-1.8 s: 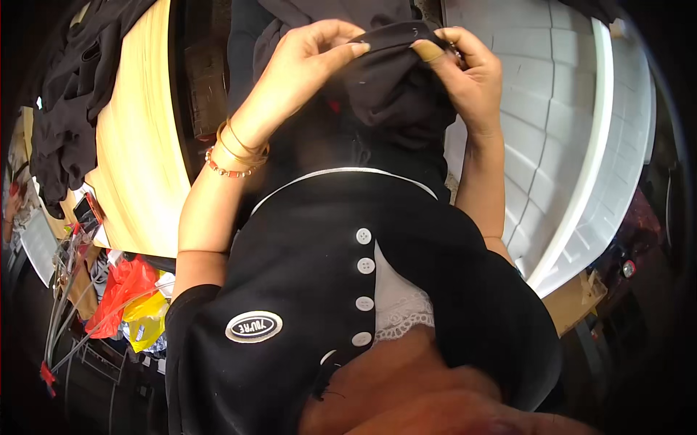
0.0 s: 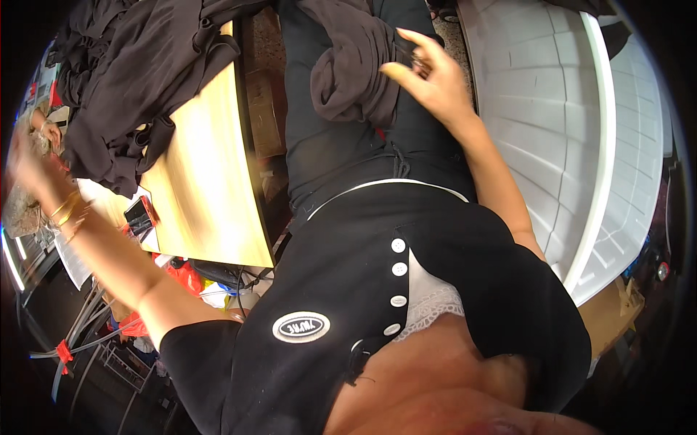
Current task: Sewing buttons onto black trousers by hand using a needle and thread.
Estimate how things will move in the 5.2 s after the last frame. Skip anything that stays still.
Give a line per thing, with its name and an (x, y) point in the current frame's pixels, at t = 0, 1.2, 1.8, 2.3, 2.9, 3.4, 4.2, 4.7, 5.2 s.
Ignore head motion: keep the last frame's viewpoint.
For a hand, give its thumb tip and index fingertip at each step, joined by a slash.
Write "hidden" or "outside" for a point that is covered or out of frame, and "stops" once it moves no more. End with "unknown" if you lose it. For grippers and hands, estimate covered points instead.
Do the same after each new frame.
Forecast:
dark buttoned garment: (354, 63) (347, 99) (360, 97) (421, 50) (432, 69) (389, 84) (384, 94) (391, 97) (399, 82)
small black thread snips: (412, 54) (430, 22) (365, 56) hidden hidden (490, 66) (425, 58) (448, 62) (464, 47)
right hand: (368, 65)/(380, 30) (394, 31)/(396, 19) (343, 70)/(337, 74) (486, 28)/(475, 39) (535, 55)/(531, 56) (471, 60)/(475, 43) (413, 71)/(415, 40) (412, 66)/(413, 37) (428, 49)/(437, 17)

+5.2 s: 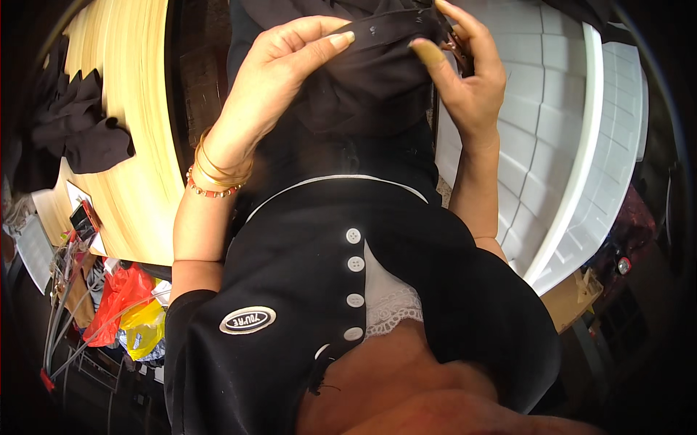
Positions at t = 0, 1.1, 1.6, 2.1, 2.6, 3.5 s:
dark buttoned garment: (370, 71) (358, 80) (354, 25) (34, 114) hidden hidden
small black thread snips: (455, 46) (401, 52) (434, 29) (476, 48) (457, 49) (514, 11)
left hand: (342, 41)/(359, 31) (346, 43)/(363, 32) (352, 56)/(355, 42) unknown
right hand: (412, 40)/(432, 7) (386, 62)/(386, 26) (418, 39)/(423, 9) (458, 35)/(462, 10) (427, 40)/(436, 18) outside/(525, 4)

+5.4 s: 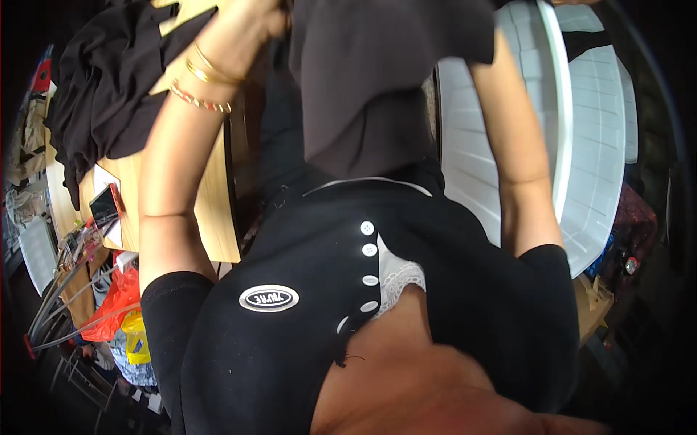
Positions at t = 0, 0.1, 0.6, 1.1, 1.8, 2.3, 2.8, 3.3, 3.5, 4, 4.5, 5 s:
dark buttoned garment: (376, 71) (337, 104) (333, 135) (402, 104) (395, 101) (326, 109) (333, 120) (331, 124) (344, 104) (329, 105) stops
small black thread snips: hidden hidden (394, 154) hidden hidden (454, 56) (377, 120) (432, 82) (434, 27) (369, 54) stops
left hand: outside (284, 29)/(286, 33) (302, 142)/(299, 123) (292, 110)/(294, 90) (268, 67)/(271, 51) outside (317, 150)/(320, 126) (315, 85)/(321, 69) (323, 60)/(335, 50) (323, 48)/(336, 47) (323, 58)/(335, 44) (318, 58)/(332, 42)
right hand: outside (332, 11)/(316, 20) (367, 157)/(351, 113) (420, 61)/(379, 41) (519, 40)/outside (434, 59)/(431, 56) (368, 113)/(352, 98) (389, 80)/(389, 62) (388, 23)/outside (361, 65)/(356, 29) (359, 65)/(350, 33) (356, 67)/(347, 33)

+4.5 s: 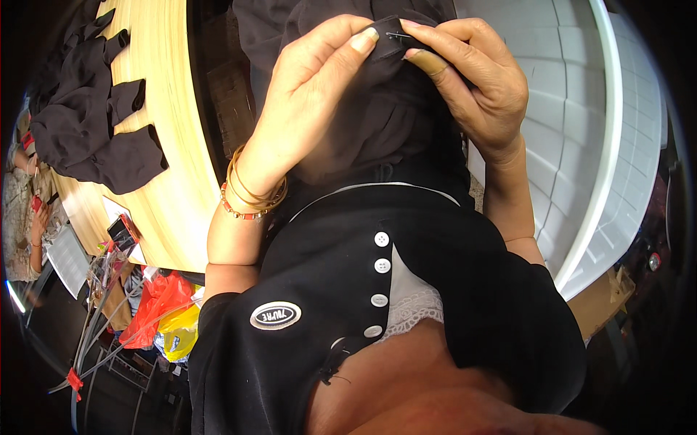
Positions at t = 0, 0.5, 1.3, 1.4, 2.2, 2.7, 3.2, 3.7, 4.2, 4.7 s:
dark buttoned garment: (370, 103) (366, 103) (402, 91) (402, 100) (382, 107) (382, 110) (379, 108) (379, 108) (354, 118) (334, 121)
small black thread snips: (423, 46) (420, 50) (525, 22) (506, 22) (431, 50) (425, 49) (423, 53) (476, 57) (475, 102) (405, 110)
left hand: (369, 45)/(385, 31) (362, 45)/(382, 29) (380, 59)/(389, 41) (387, 58)/(405, 48) (375, 47)/(396, 38) (374, 49)/(393, 39) (379, 53)/(392, 37) (365, 45)/(379, 28) (94, 59)/(106, 33) (132, 104)/(137, 61)
right hand: (409, 60)/(403, 22) (405, 63)/(401, 22) (474, 9)/(480, 8) (456, 11)/outside (415, 65)/(414, 25) (416, 66)/(413, 33) (415, 66)/(412, 34) (452, 54)/(464, 19) (423, 96)/(428, 56) (368, 122)/(358, 111)

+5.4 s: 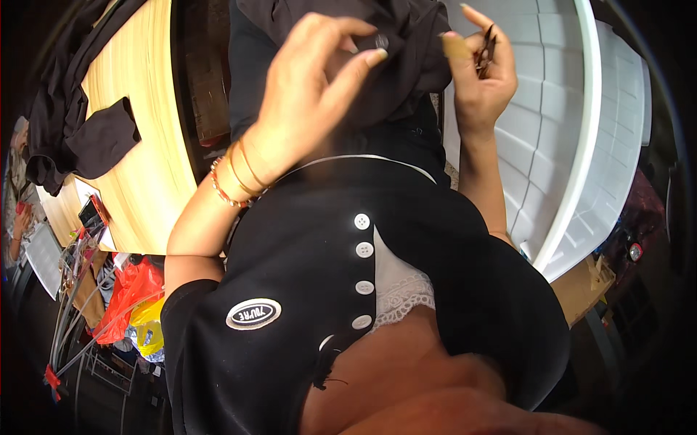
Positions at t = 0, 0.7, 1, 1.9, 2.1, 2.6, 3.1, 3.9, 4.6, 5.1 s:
dark buttoned garment: (387, 54) (375, 84) (382, 75) (352, 90) (342, 91) (339, 93) stops
small black thread snips: (486, 49) (433, 52) (482, 63) (428, 97) (377, 59) (350, 56) (349, 56) (358, 63) (353, 58) (350, 56)
left hand: (376, 64)/(366, 31) (362, 90)/(357, 41) (348, 96)/(369, 105) (320, 79)/(325, 61) (315, 74)/(312, 44) (320, 69)/(323, 44) (317, 73)/(323, 51) (316, 70)/(322, 56) stops
right hand: (439, 35)/(458, 8) (383, 45)/(393, 19) (455, 60)/(450, 46) (386, 124)/(384, 66) (358, 70)/(348, 36) (352, 67)/(333, 39) (353, 67)/(335, 43) (365, 77)/(352, 52) (361, 69)/(340, 45) (357, 71)/(338, 43)

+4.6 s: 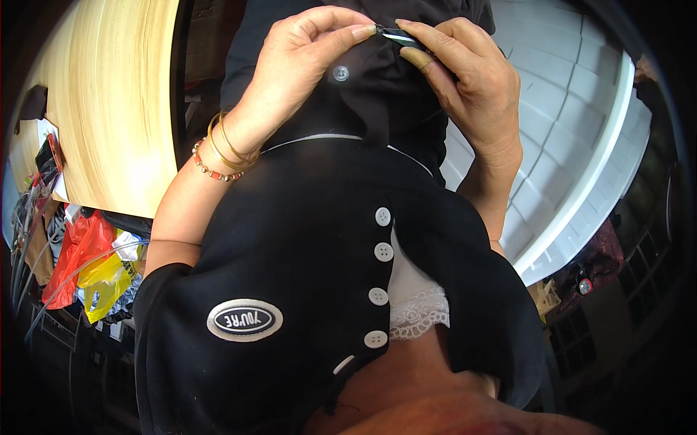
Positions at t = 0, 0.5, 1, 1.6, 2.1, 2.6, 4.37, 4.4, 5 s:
dark buttoned garment: (370, 76) (368, 75) (375, 61) (378, 68) (389, 67) (448, 62) (463, 77) (463, 77) (464, 67)
small black thread snips: (406, 39) (405, 37) (421, 32) (418, 28) (438, 22) (475, 95) (509, 77) (509, 76) (537, 89)
left hand: (353, 33)/(364, 27) (352, 31)/(361, 23) (363, 10)/(374, 4) (355, 20)/(367, 7) (367, 20)/(380, 10) (446, 36)/(489, 15) (477, 35)/(488, 17) (477, 35)/(489, 17) (477, 29)/(468, 26)
right hand: (408, 54)/(399, 21) (405, 55)/(400, 18) (420, 53)/(420, 17) (425, 47)/(416, 15) (433, 36)/(431, 3) (406, 112)/(464, 86) (499, 88)/(524, 70) (500, 89)/(524, 70) (520, 64)/(532, 66)

